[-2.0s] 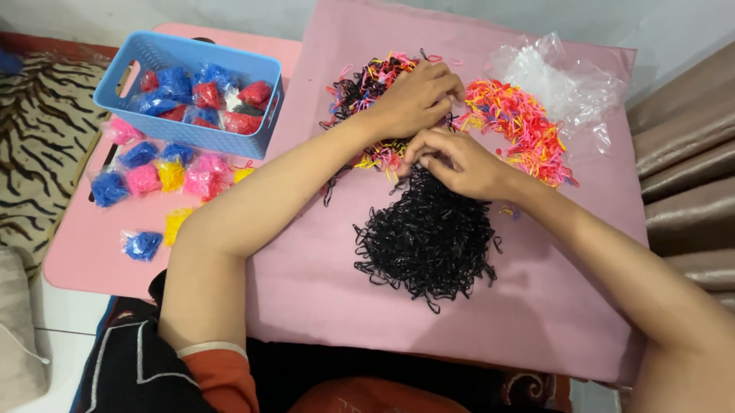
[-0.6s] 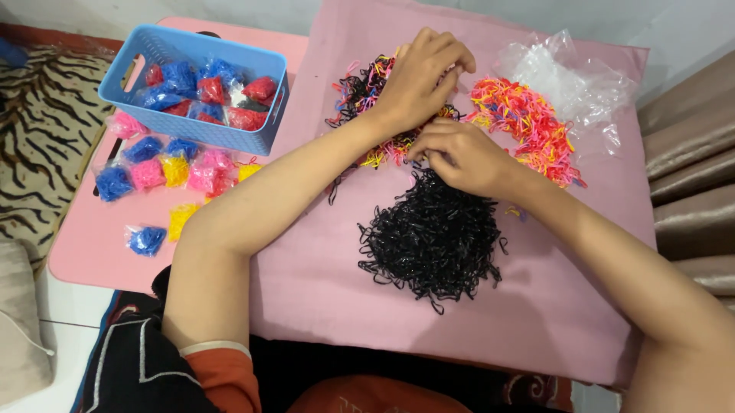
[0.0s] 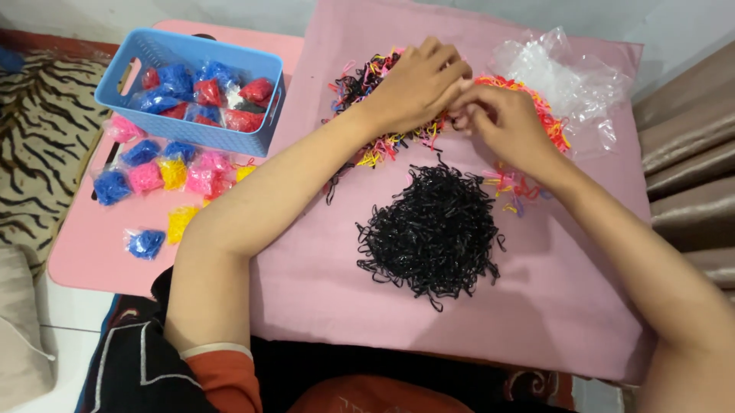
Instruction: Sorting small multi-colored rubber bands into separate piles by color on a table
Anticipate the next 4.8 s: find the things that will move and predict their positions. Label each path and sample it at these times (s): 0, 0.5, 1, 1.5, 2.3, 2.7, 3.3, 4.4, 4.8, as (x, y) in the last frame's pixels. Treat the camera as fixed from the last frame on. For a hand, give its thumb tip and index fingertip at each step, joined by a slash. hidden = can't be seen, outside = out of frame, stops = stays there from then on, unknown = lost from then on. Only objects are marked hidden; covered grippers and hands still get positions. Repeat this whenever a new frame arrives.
left hand: (465, 87)/(462, 79) (448, 122)/(452, 105) (453, 125)/(462, 105) (457, 117)/(459, 111) (456, 114)/(451, 113) (454, 115)/(451, 114) (457, 123)/(454, 117) stops
right hand: (469, 110)/(449, 106) (481, 117)/(478, 102) (468, 126)/(465, 117) (472, 118)/(471, 115) (460, 130)/(470, 119) (474, 124)/(475, 125) (460, 124)/(468, 117) (463, 122)/(472, 113) (457, 127)/(460, 117)

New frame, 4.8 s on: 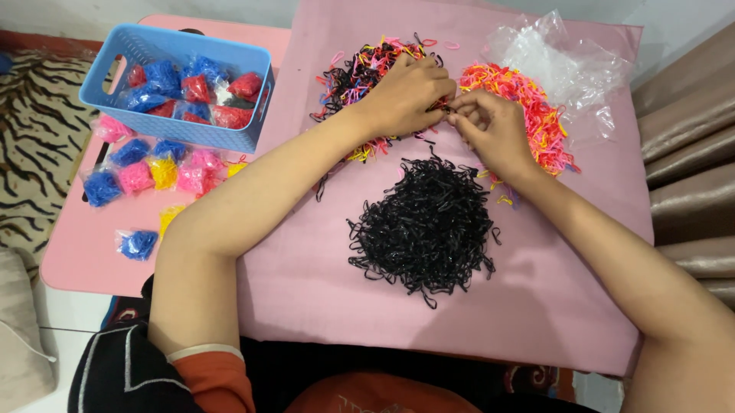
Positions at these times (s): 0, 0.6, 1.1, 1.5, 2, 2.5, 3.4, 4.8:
black rubber band: hidden hidden (462, 98) (469, 92) (442, 159) hidden hidden hidden
left hand: (447, 114)/(443, 105) (447, 110)/(447, 100) (459, 124)/(457, 93) (456, 99)/(450, 100) (449, 109)/(456, 85) (442, 99)/(451, 86) (438, 97)/(450, 86) (436, 98)/(449, 88)
right hand: (448, 118)/(451, 108) (454, 114)/(458, 112) (463, 103)/(468, 105) (471, 100)/(478, 99) (453, 161)/(440, 159) (433, 146)/(433, 141) (443, 164)/(446, 162) (439, 166)/(424, 164)

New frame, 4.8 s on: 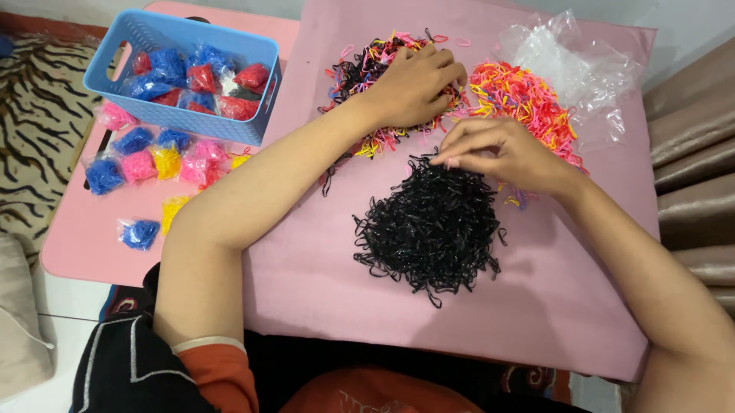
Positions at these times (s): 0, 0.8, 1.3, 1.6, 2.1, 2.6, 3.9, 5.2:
right hand: (449, 163)/(434, 161) (411, 171)/(401, 164) (409, 164)/(406, 161) (414, 167)/(413, 166) (423, 172)/(416, 168) (431, 170)/(423, 173) (484, 100)/(484, 90) (466, 111)/(470, 101)

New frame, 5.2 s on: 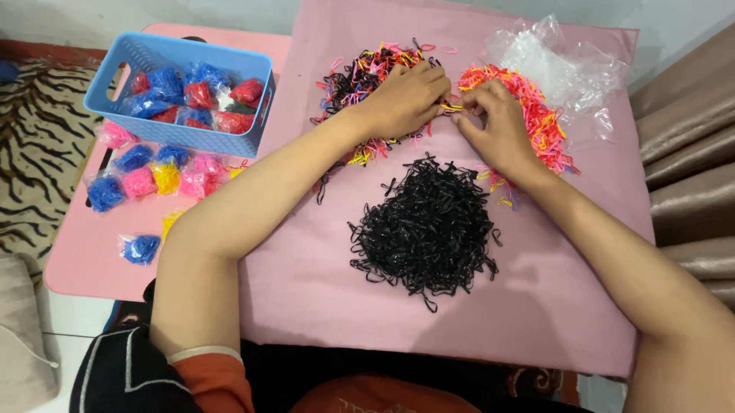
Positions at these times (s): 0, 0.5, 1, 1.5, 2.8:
right hand: (455, 116)/(458, 106) (456, 115)/(460, 110) (474, 106)/(465, 99) (448, 110)/(450, 100) (467, 93)/(466, 91)

